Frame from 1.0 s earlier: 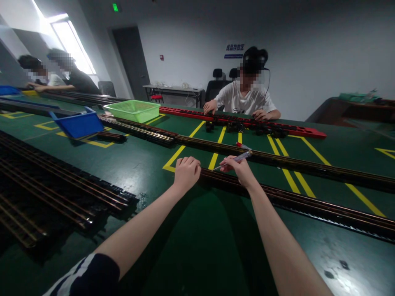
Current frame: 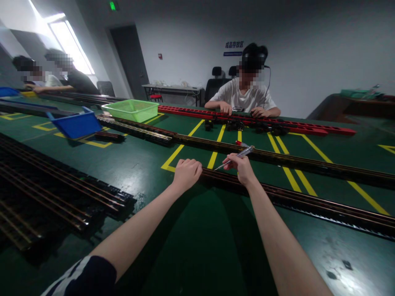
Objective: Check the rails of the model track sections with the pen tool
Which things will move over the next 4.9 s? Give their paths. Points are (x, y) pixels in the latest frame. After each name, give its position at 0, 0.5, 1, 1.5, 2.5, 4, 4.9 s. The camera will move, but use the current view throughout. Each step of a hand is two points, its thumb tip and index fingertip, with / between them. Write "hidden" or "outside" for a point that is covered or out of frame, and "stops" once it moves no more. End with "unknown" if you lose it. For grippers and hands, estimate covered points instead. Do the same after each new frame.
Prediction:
grey pen tool: (236, 158) (235, 158) (232, 157) (221, 159) (226, 159) stops
long black model track section: (297, 202) (298, 202) (297, 202) (286, 199) (283, 200) (283, 198) (280, 198)
left hand: (200, 165)/(201, 169) (201, 164)/(201, 169) (197, 163)/(198, 168) (182, 160)/(185, 165) (193, 162)/(192, 169) (195, 162)/(196, 168) (187, 160)/(190, 166)
right hand: (226, 156)/(224, 162) (224, 155)/(223, 163) (221, 155)/(220, 163) (210, 158)/(209, 164) (216, 158)/(214, 163) stops

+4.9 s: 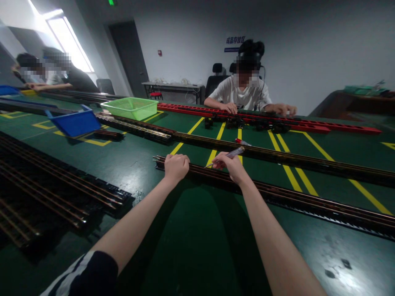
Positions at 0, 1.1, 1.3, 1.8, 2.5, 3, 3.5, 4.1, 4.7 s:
long black model track section: (279, 197) (279, 197) (279, 197) (279, 198) (273, 195) stops
left hand: (186, 158)/(189, 164) (186, 159)/(189, 164) (187, 159)/(189, 164) (201, 164)/(199, 168) (188, 160)/(190, 166) (184, 159)/(186, 164) (184, 158)/(186, 164) (183, 159)/(186, 164) (195, 162)/(197, 163)

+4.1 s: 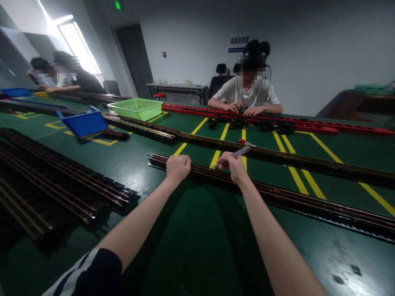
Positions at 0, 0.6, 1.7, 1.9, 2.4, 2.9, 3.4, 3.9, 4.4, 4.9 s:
grey pen tool: (233, 158) (233, 157) (233, 158) (234, 160) (238, 162) (239, 163) (243, 161) (243, 162) (244, 162) (248, 163)
left hand: (187, 159)/(190, 164) (199, 162)/(201, 163) (200, 162)/(199, 168) stops
right hand: (221, 157)/(219, 163) (221, 157)/(219, 163) (221, 158)/(219, 163) (223, 159)/(221, 164) (228, 161)/(226, 166) (228, 162)/(227, 167) (233, 159)/(231, 166) (233, 153)/(230, 166) (234, 151)/(231, 167) (237, 154)/(235, 167)

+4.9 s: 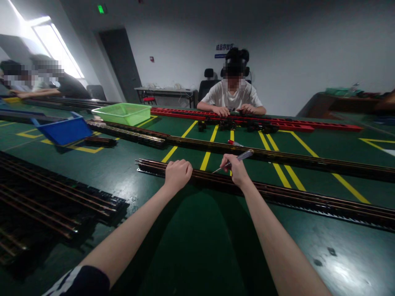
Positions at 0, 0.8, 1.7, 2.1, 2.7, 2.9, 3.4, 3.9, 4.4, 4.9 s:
grey pen tool: (235, 162) (233, 162) (227, 164) (226, 164) (231, 163) stops
left hand: (190, 164)/(190, 170) (201, 171)/(199, 173) (191, 164)/(193, 171) stops
right hand: (224, 154)/(223, 166) (223, 156)/(222, 167) (216, 159)/(214, 169) (214, 160)/(212, 169) (220, 158)/(219, 169) stops

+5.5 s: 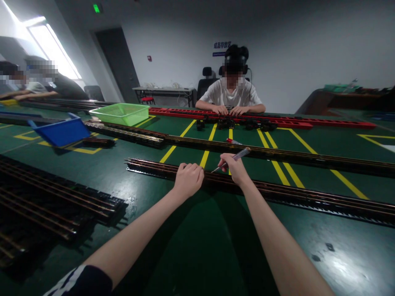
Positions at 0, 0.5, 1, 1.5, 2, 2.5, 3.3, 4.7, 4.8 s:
left hand: (203, 170)/(202, 174) (191, 165)/(192, 171) (190, 164)/(191, 170) (189, 164)/(191, 169) (190, 164)/(191, 169) (190, 164)/(191, 170) (200, 168)/(200, 170) (186, 164)/(189, 170) (186, 164)/(189, 170)

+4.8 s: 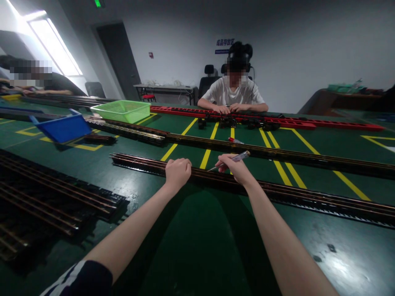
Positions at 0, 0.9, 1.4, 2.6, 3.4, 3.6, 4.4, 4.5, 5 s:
left hand: (188, 162)/(190, 168) (188, 162)/(191, 168) (188, 162)/(191, 168) (205, 166)/(203, 173) (192, 164)/(195, 169) (191, 164)/(194, 168) (188, 163)/(190, 167) stops
right hand: (218, 156)/(216, 165) (221, 155)/(222, 165) (222, 154)/(224, 165) (222, 153)/(224, 165) (214, 156)/(216, 167) (215, 156)/(216, 166) (220, 155)/(221, 166) stops

